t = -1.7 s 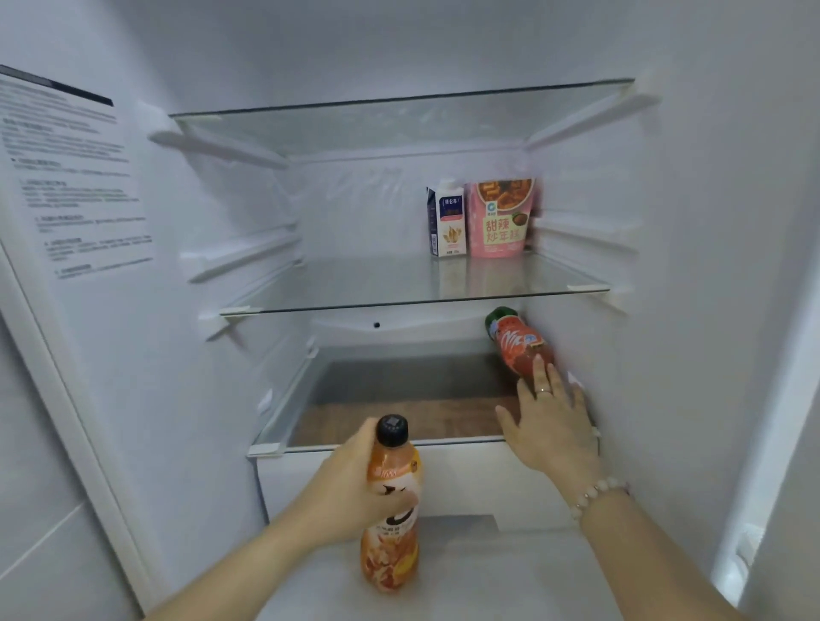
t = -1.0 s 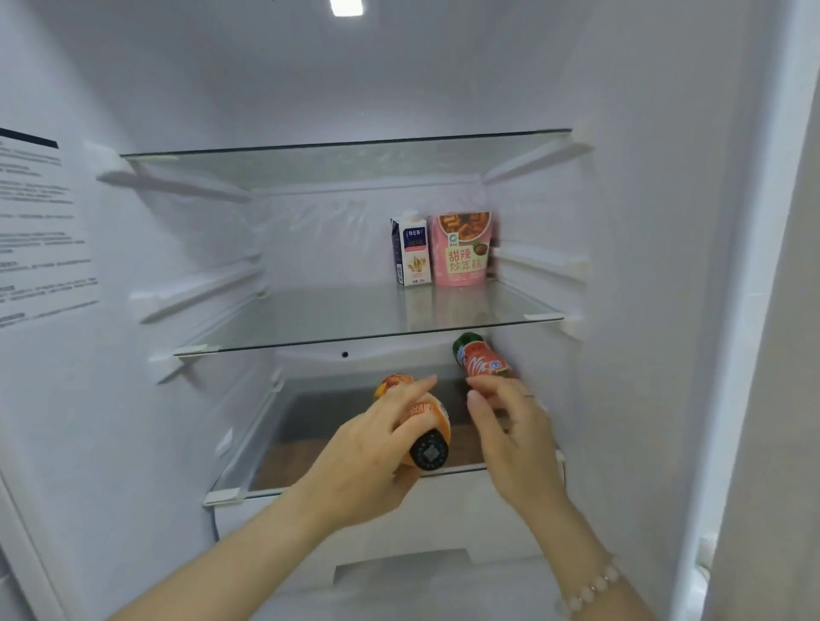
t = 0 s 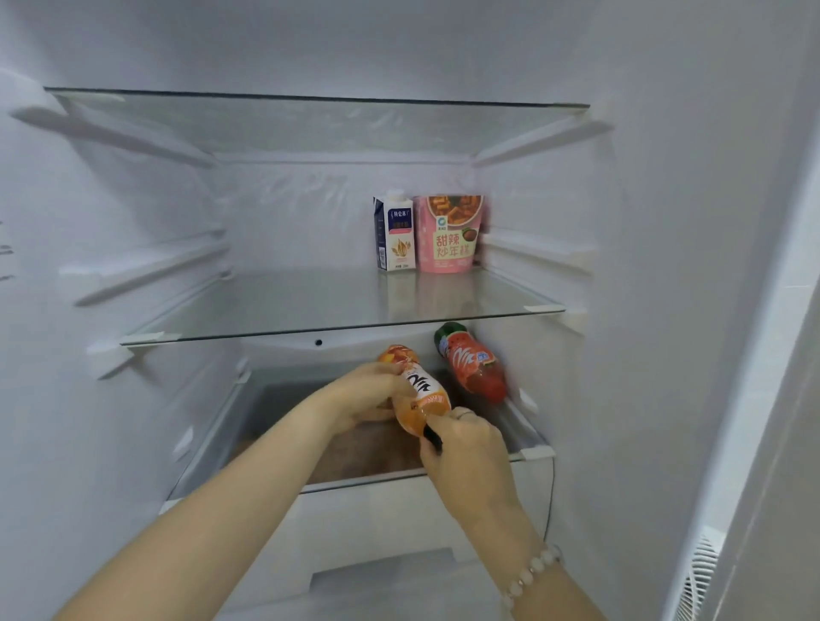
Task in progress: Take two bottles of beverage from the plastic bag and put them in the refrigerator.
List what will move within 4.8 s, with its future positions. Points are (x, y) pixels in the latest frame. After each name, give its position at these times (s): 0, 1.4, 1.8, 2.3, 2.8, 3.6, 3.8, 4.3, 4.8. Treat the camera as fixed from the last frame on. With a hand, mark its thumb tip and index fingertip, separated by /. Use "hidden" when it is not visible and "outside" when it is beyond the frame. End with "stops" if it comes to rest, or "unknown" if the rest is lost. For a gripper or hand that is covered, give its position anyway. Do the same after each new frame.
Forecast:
orange drink bottle with black cap: (415, 391) (424, 361) (426, 376) hidden hidden hidden hidden hidden hidden
left hand: (426, 397)/(412, 372) (380, 409)/(373, 381) (402, 443)/(388, 397) (756, 545)/(671, 394) unknown
right hand: (415, 453)/(418, 431) (418, 413)/(418, 373) (482, 419)/(477, 379) outside unknown

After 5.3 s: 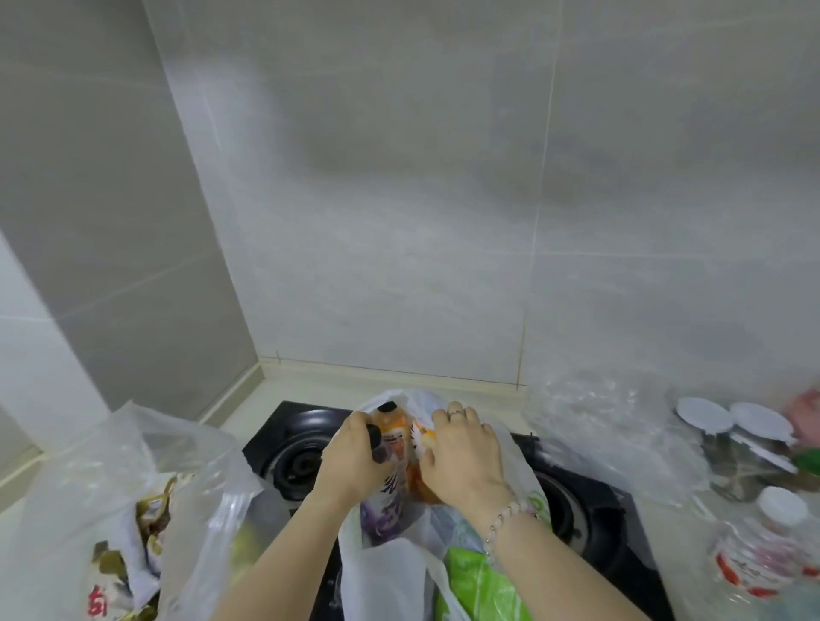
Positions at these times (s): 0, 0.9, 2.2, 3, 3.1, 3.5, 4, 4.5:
purple drink bottle with black cap: (383, 490) (417, 487) (491, 477) (490, 427) (476, 412) (333, 388) hidden hidden
orange drink bottle with black cap: (393, 431) (393, 431) (394, 447) (406, 459) (363, 438) outside hidden hidden
left hand: (397, 453)/(375, 423) (432, 423)/(437, 404) (403, 435)/(399, 438) (430, 475)/(412, 416) (401, 456)/(367, 390) (102, 506)/outside unknown
right hand: (424, 432)/(432, 412) (379, 523)/(402, 478) (451, 500)/(482, 460) (443, 455)/(483, 399) (435, 446)/(469, 387) (273, 443)/(332, 359) unknown

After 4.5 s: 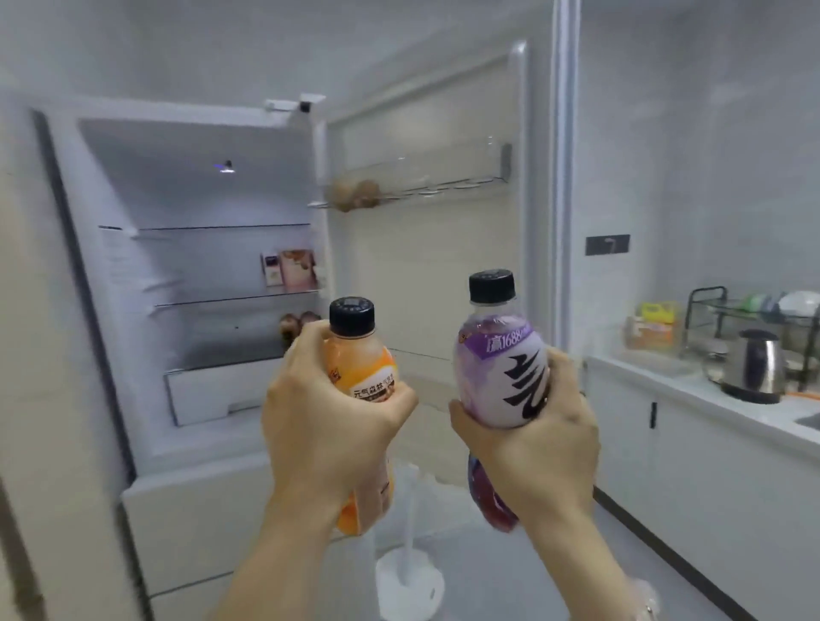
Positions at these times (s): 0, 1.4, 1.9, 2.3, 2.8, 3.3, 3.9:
purple drink bottle with black cap: (500, 394) (251, 356) (251, 368) (251, 372) (251, 373) (253, 359) (233, 319)
orange drink bottle with black cap: (360, 412) (216, 374) (231, 390) (231, 395) (234, 396) (228, 397) (229, 403)
left hand: (413, 385)/(368, 337) (226, 349)/(207, 333) (236, 368)/(221, 352) (235, 369)/(221, 357) (237, 367)/(219, 353) (234, 367)/(211, 352) (243, 309)/(240, 299)
right hand: (450, 412)/(508, 362) (235, 366)/(265, 348) (241, 379)/(264, 362) (239, 381)/(266, 365) (238, 380)/(265, 364) (241, 367)/(266, 350) (230, 339)/(235, 308)

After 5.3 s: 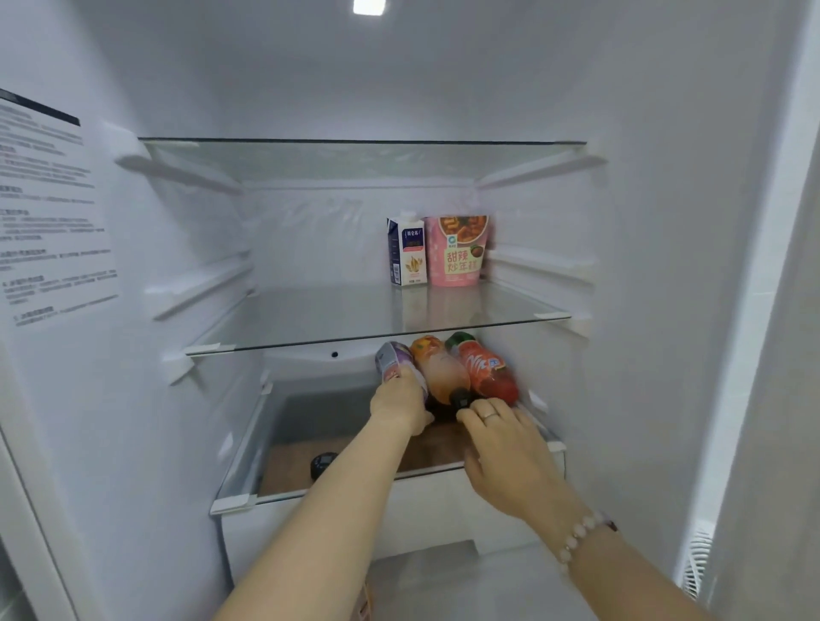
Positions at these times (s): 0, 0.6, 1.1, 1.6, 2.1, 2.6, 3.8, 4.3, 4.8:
orange drink bottle with black cap: (348, 551) (348, 551) (336, 562) (336, 572) (341, 453) (347, 440) (358, 377) (357, 376) (360, 382)
left hand: (428, 414)/(402, 375) (436, 401)/(406, 369) (348, 537)/(337, 482) (346, 544)/(334, 522) (360, 467)/(354, 427) (358, 486)/(356, 437) (380, 413)/(349, 370) (384, 413)/(356, 366) (358, 430)/(350, 399)
right hand: (471, 476)/(462, 438) (457, 461)/(451, 426) (392, 478)/(378, 428) (348, 617)/(348, 496) (313, 514)/(323, 421) (334, 490)/(331, 415) (399, 436)/(381, 406) (415, 445)/(408, 433) (467, 436)/(472, 402)

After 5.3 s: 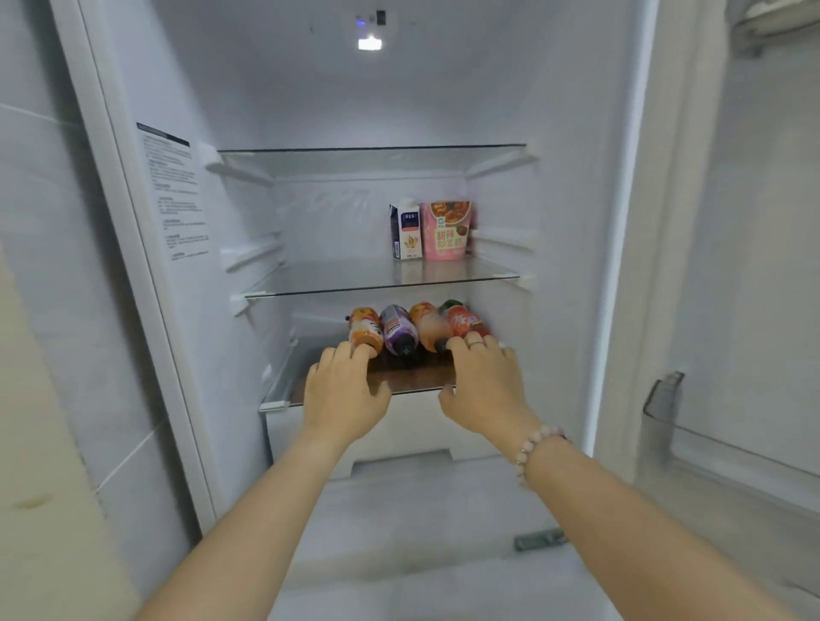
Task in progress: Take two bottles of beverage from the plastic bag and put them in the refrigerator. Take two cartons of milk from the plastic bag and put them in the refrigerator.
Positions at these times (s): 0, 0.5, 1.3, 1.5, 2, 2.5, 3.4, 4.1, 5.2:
left hand: (385, 375)/(372, 347) (657, 480)/(612, 416) unknown
right hand: (445, 375)/(445, 341) outside/(819, 402) unknown

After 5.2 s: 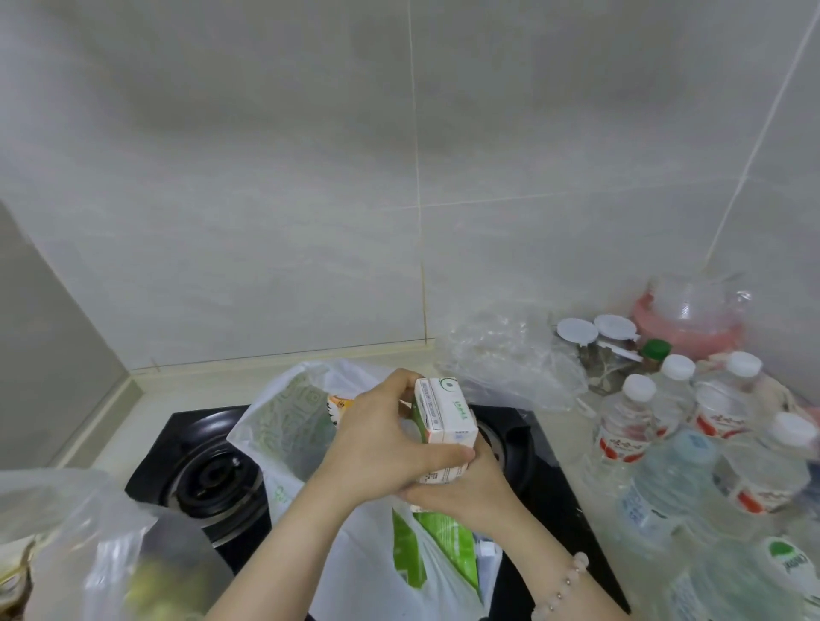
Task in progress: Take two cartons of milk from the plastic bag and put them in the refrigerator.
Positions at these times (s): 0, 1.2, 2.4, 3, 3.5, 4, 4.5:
white and green milk carton: (443, 429) (529, 463) (491, 381) (348, 322) outside hidden hidden
white and green milk carton: hidden (445, 450) (421, 435) (164, 349) hidden hidden hidden
left hand: (473, 450)/(443, 390) (432, 429)/(450, 415) (420, 458)/(419, 404) (203, 342)/(122, 329) unknown
right hand: (400, 491)/(411, 416) (492, 501)/(520, 436) (445, 409)/(485, 368) (283, 335)/(363, 298) outside unknown

